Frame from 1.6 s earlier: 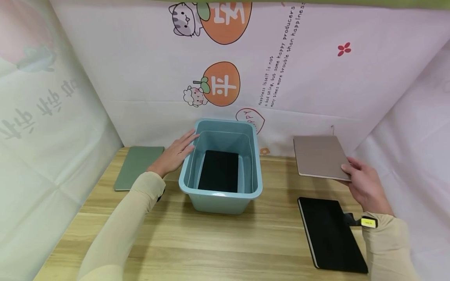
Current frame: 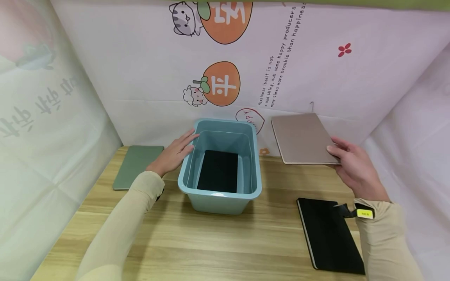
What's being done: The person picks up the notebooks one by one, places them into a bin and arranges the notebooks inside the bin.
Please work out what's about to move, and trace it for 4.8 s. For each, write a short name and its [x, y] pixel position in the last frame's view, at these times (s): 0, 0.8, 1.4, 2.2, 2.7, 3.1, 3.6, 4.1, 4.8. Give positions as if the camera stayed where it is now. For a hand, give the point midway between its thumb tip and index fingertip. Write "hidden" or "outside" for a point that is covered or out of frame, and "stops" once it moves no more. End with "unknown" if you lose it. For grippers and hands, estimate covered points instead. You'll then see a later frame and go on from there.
taupe notebook: [304, 139] [285, 137] [271, 141] [251, 135] [241, 134] [235, 139] [228, 145] [222, 148] [219, 154]
right hand: [333, 140] [310, 136] [296, 137] [274, 134] [265, 131] [258, 133] [250, 139] [239, 141] [231, 152]

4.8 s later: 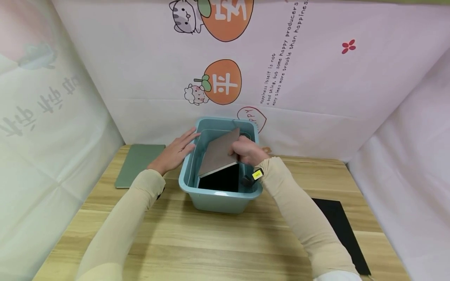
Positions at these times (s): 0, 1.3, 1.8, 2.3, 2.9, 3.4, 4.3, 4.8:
taupe notebook: [220, 153] [216, 160] [218, 163] [216, 167] stops
right hand: [232, 151] [231, 158] [231, 160] [229, 162] [226, 162] [225, 147] [223, 127] [230, 121]

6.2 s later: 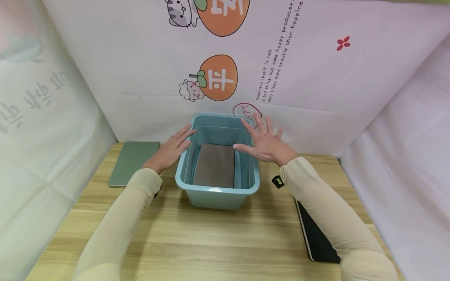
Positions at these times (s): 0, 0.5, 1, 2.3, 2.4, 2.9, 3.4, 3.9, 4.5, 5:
right hand: [242, 132] [256, 135] [271, 142] [304, 161] [307, 162] [317, 172] [322, 184] [325, 196] [323, 204] [325, 207]

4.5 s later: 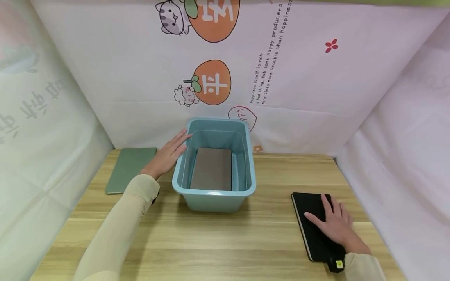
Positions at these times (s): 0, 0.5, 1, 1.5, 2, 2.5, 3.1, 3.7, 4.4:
black notebook: [321, 226] [321, 226] [321, 226] [320, 225] [319, 225] [318, 218] [318, 214] [317, 212] [316, 206]
right hand: [319, 203] [322, 206] [328, 211] [332, 219] [334, 219] [331, 210] [335, 205] [337, 199] [336, 195]

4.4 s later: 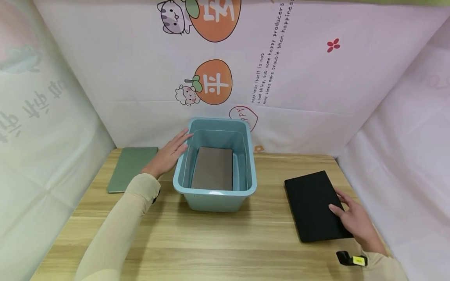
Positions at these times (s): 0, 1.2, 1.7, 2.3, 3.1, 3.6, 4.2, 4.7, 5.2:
black notebook: [316, 206] [312, 183] [309, 174] [306, 164] [296, 151] [285, 142] [275, 137] [266, 131] [255, 129]
right hand: [337, 195] [333, 174] [331, 165] [327, 155] [317, 141] [307, 132] [296, 127] [287, 123] [276, 121]

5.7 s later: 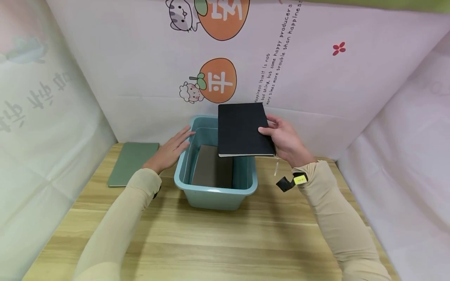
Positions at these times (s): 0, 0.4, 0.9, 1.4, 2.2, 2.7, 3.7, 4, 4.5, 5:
black notebook: [245, 130] [238, 132] [228, 136] [222, 139] [216, 147] [214, 151] [213, 159] [212, 161] [213, 165] [213, 165]
right hand: [267, 121] [259, 124] [249, 127] [243, 129] [236, 135] [233, 139] [231, 144] [226, 148] [223, 142] [227, 135]

